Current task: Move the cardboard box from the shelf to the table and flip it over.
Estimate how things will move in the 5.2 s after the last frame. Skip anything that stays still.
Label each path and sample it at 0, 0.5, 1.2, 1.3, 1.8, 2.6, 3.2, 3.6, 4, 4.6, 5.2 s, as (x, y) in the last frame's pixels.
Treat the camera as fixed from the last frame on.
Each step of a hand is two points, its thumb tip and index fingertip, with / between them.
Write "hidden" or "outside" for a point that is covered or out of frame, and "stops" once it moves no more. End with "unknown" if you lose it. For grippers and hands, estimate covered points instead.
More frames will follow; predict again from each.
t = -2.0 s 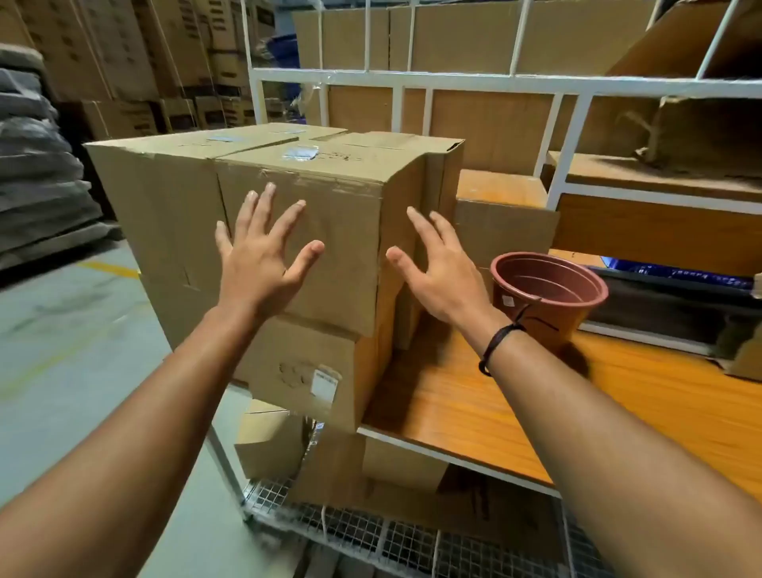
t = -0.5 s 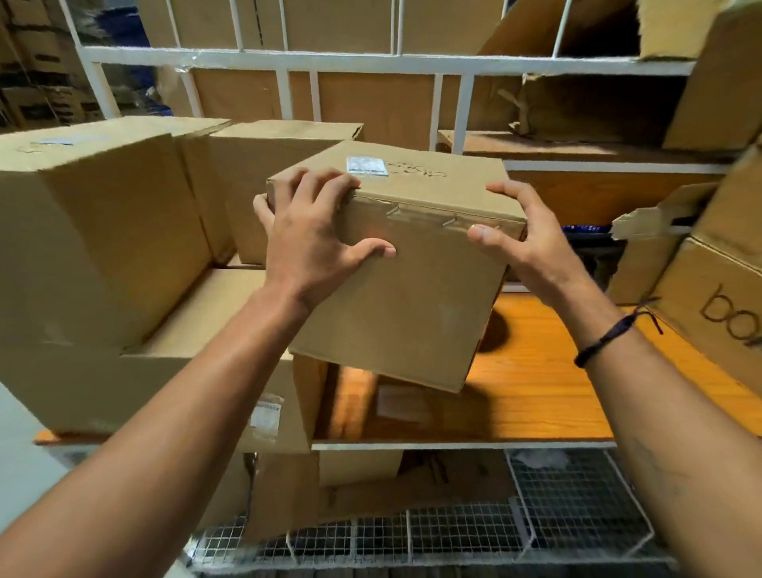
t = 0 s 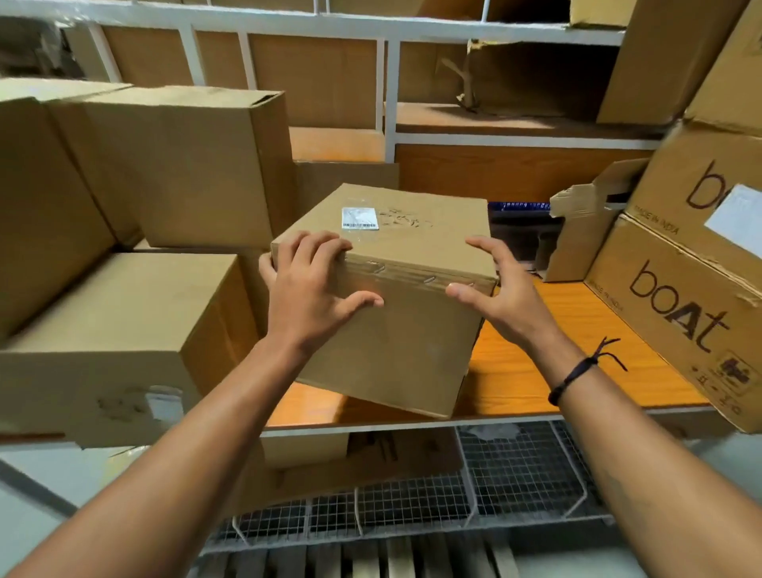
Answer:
cardboard box with scuffed patch: (383, 298) (467, 338) (527, 315) (529, 314) (521, 312) (580, 283) (550, 290) (543, 295) (552, 288) (571, 278) (532, 322)
white barcode label: (360, 218) (453, 277) (511, 272) (515, 269) (508, 270) (584, 244) (548, 289) (538, 315) (547, 310) (554, 230) (521, 264)
left hand: (384, 289)/(347, 244) (467, 342)/(429, 305) (519, 335)/(490, 306) (520, 329)/(491, 304) (482, 283)/(443, 285) (563, 262)/(520, 251) (524, 302)/(490, 264) (512, 310)/(484, 269) (519, 291)/(483, 256) (510, 229)/(486, 249) (488, 260)/(466, 254)
right hand: (450, 285)/(464, 237) (521, 343)/(525, 301) (570, 345)/(582, 309) (581, 332)/(581, 307) (548, 264)/(541, 245) (614, 280)/(649, 261) (568, 336)/(615, 318) (563, 349)/(599, 339) (605, 304)/(638, 278) (610, 211)/(623, 200) (569, 258)/(575, 254)

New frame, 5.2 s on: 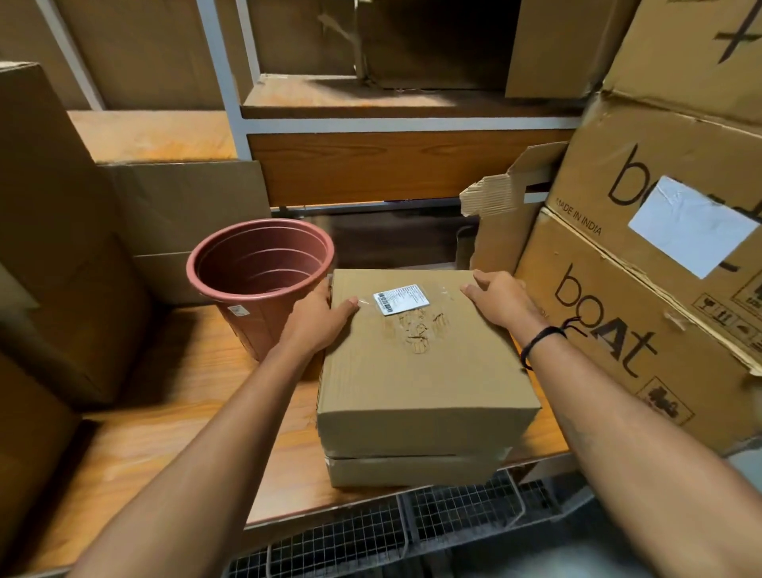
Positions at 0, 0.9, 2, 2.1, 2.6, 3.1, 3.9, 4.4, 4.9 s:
white barcode label: (401, 299) (383, 298) hidden hidden hidden (373, 307) (388, 301) (436, 269) (469, 273)
left hand: (357, 298)/(337, 285) (372, 322)/(348, 280) (364, 340)/(350, 283) (364, 339)/(350, 283) (363, 340)/(350, 283) (362, 339)/(350, 285) (374, 320)/(347, 276) (377, 321)/(356, 276) (412, 318)/(409, 292)
right hand: (464, 284)/(476, 274) (374, 307)/(368, 302) (355, 312)/(353, 312) (353, 315)/(352, 313) (356, 307)/(361, 315) (367, 290)/(365, 298) (384, 283)/(380, 292) (468, 249)/(458, 251) (503, 269)/(495, 266)

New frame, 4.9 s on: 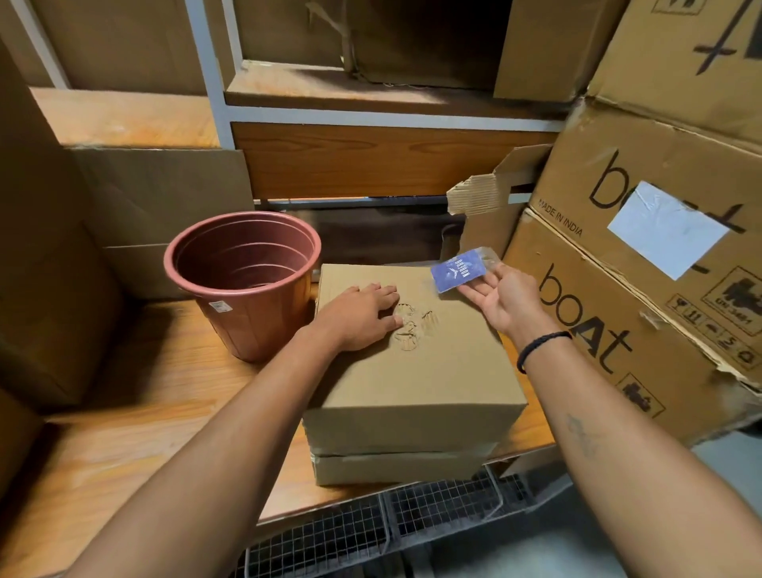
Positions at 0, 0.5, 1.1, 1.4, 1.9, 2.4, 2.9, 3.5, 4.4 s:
cardboard box with scuffed patch: (411, 375) (410, 373) (400, 382) (400, 382) (392, 379) (385, 368) (384, 372) (404, 372) (426, 287)
white barcode label: (458, 271) (466, 262) (376, 252) (343, 256) (322, 223) (278, 248) hidden hidden hidden
left hand: (402, 316)/(399, 289) (401, 316)/(397, 287) (366, 268)/(367, 262) (339, 270)/(341, 266) (349, 306)/(331, 265) (343, 305)/(335, 269) (341, 306)/(333, 275) (347, 305)/(340, 273) (376, 287)/(333, 226)
right hand: (492, 268)/(483, 265) (504, 257)/(497, 256) (403, 244)/(398, 247) (355, 256)/(353, 253) (329, 227)/(329, 221) (284, 248)/(286, 241) (271, 247)/(287, 240) (381, 295)/(377, 274) (441, 287)/(476, 243)

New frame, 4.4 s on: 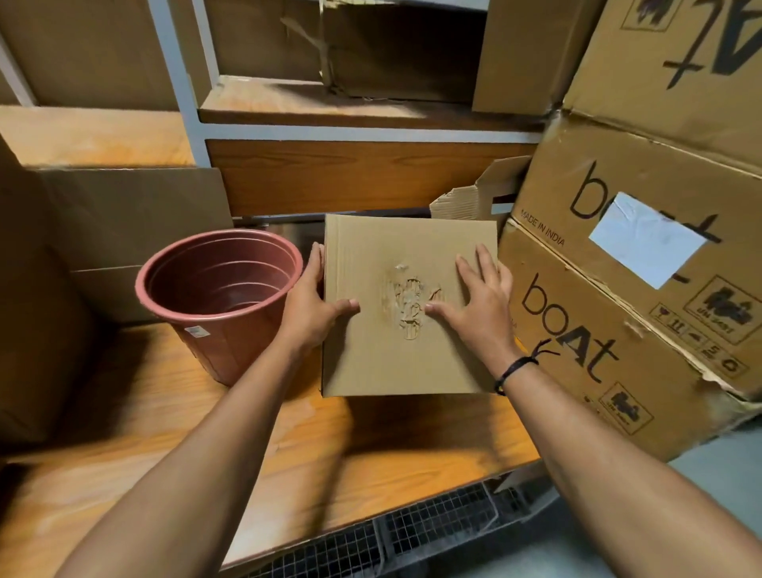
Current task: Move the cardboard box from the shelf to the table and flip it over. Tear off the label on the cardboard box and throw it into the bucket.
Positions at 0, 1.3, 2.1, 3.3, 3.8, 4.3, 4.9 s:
cardboard box with scuffed patch: (411, 305) (431, 297) (423, 318) (476, 295) (473, 295) (475, 295) (486, 286)
left hand: (359, 307)/(313, 245) (378, 276)/(361, 232) (370, 355)/(360, 323) (461, 278)/(435, 254) (470, 260)/(444, 243) (476, 288)/(452, 258) (146, 312)/(115, 274)
right hand: (425, 305)/(460, 259) (453, 271)/(472, 235) (472, 356)/(513, 303) (530, 268)/(530, 253) (523, 251)/(519, 245) (510, 274)/(506, 255) (230, 319)/(221, 271)

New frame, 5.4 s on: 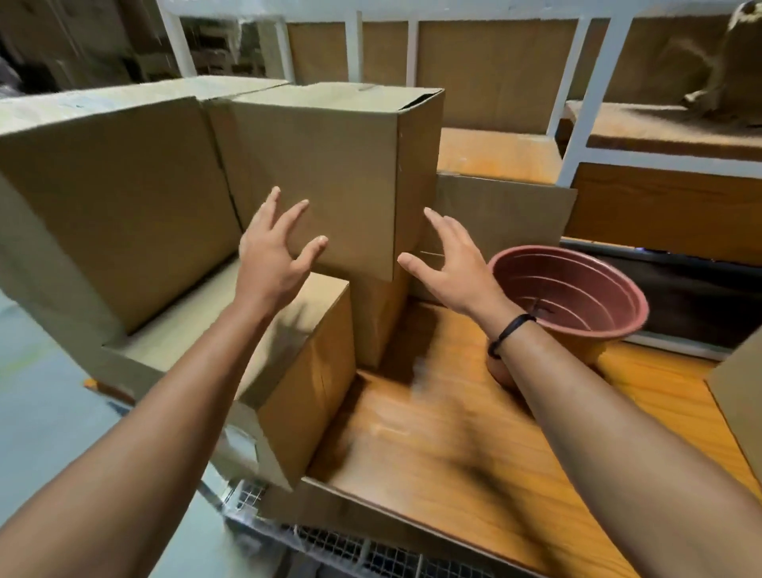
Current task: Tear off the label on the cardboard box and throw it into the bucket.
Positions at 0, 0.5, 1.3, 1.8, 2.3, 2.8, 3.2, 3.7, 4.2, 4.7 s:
plain taped cardboard box: (333, 179) (332, 180) (350, 176) (429, 260) (581, 411) (704, 529) (702, 491) (718, 483) (727, 481) (706, 467)
left hand: (322, 236)/(305, 202) (312, 167)/(285, 87) (307, 170)/(286, 107) (371, 252)/(358, 159) (589, 437)/(582, 326) outside/(698, 488) (676, 508)/(695, 464) (717, 433)/(672, 391) (726, 443)/(672, 377) (665, 436)/(596, 406)
right hand: (401, 252)/(427, 207) (349, 152)/(390, 88) (373, 178)/(401, 115) (449, 299)/(551, 209) outside outside outside outside outside outside

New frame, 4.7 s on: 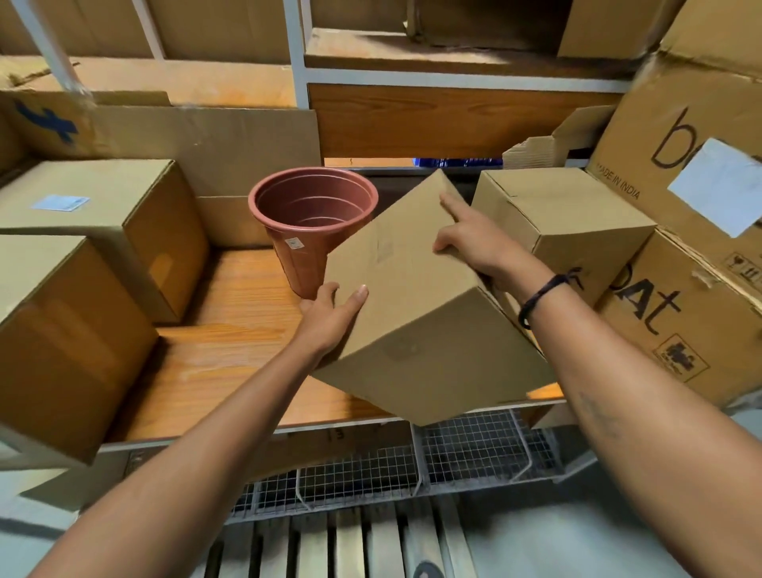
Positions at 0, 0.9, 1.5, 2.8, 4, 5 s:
plain taped cardboard box: (423, 304) (388, 330) (388, 330) (404, 307) (402, 315) (401, 320)
left hand: (363, 284)/(337, 283) (296, 294)/(312, 294) (318, 295)/(312, 261) (400, 286)/(377, 239) (338, 312)/(325, 257) (368, 292)/(369, 263)
right hand: (431, 243)/(442, 193) (286, 288)/(299, 273) (393, 298)/(395, 264) (367, 236)/(370, 237) (441, 288)/(443, 261) (472, 292)/(477, 257)

